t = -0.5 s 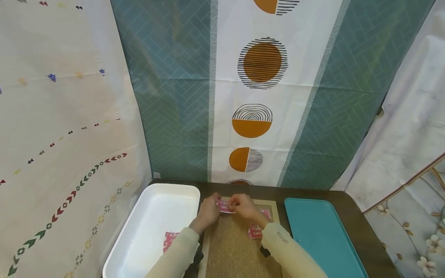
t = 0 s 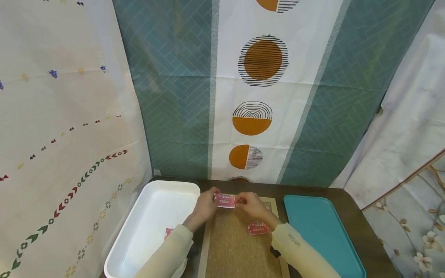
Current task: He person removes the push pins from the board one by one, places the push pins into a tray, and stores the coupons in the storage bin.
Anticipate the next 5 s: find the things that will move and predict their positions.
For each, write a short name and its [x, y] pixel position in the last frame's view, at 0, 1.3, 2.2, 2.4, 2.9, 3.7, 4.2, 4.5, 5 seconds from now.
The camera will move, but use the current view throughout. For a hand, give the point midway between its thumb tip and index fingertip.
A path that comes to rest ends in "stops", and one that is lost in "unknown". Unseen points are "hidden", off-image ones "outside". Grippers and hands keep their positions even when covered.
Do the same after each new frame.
pink coupon: [225, 201] [210, 200] [203, 204] [199, 207] [191, 213] [182, 225] [178, 230] stops
small push pin: [236, 201] [253, 205] [266, 211] [269, 212] [274, 216] [287, 223] [296, 229] [298, 233] [299, 234]
left hand: [217, 196] [202, 197] [192, 202] [188, 205] [179, 212] [170, 223] [168, 228] [168, 230] [173, 222]
right hand: [234, 205] [253, 209] [265, 213] [267, 214] [273, 218] [286, 225] [293, 232] [296, 234] [297, 234]

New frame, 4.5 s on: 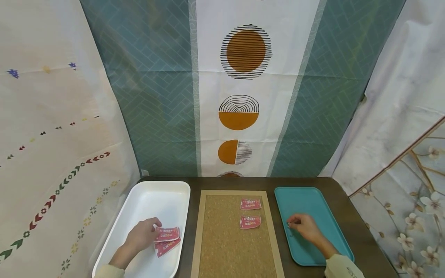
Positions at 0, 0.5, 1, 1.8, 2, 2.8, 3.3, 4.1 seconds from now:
left hand: [158, 231] [163, 223] [180, 210] [212, 208] [215, 209] [229, 212] [233, 215] [241, 218]
right hand: [287, 225] [287, 226] [285, 220] [271, 216] [268, 215] [256, 212] [252, 214] [249, 217]

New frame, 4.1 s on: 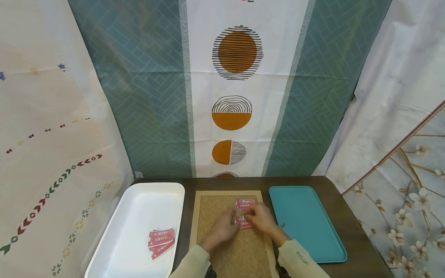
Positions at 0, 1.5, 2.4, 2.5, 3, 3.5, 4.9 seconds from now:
pink coupon: [243, 222] [241, 223] [241, 222] [241, 223] [240, 223] [240, 223] [231, 217]
left hand: [235, 218] [236, 222] [237, 221] [237, 221] [237, 221] [237, 222] [223, 214]

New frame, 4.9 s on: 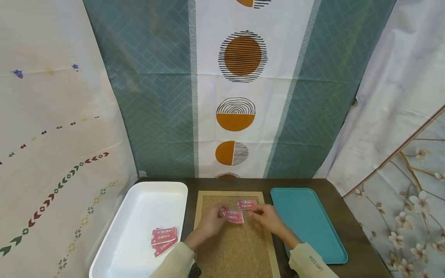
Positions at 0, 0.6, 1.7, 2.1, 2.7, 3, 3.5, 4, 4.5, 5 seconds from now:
pink coupon: [234, 216] [222, 210] [195, 204] [186, 208] [175, 215] [174, 220] [173, 227] stops
small push pin: [251, 212] [257, 215] [277, 215] [285, 216] [289, 219] [289, 220] [289, 221] [288, 224] [288, 224] hidden
left hand: [225, 213] [212, 209] [181, 206] [172, 210] [160, 218] [160, 221] [160, 228] [161, 227] [174, 210] [200, 203]
right hand: [248, 215] [255, 217] [276, 217] [284, 217] [288, 219] [288, 220] [287, 222] [286, 225] [284, 217] [271, 211]

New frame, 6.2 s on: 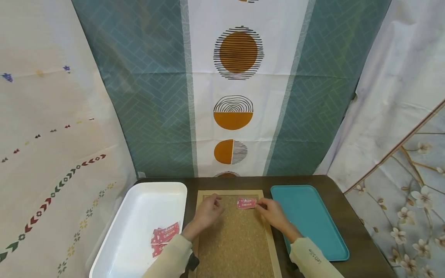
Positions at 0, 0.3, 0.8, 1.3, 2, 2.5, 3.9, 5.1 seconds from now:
left hand: [221, 204] [223, 203] [226, 201] [227, 203] [232, 200] [235, 200] [239, 200] [239, 202]
right hand: [253, 207] [252, 206] [251, 203] [249, 202] [245, 201] stops

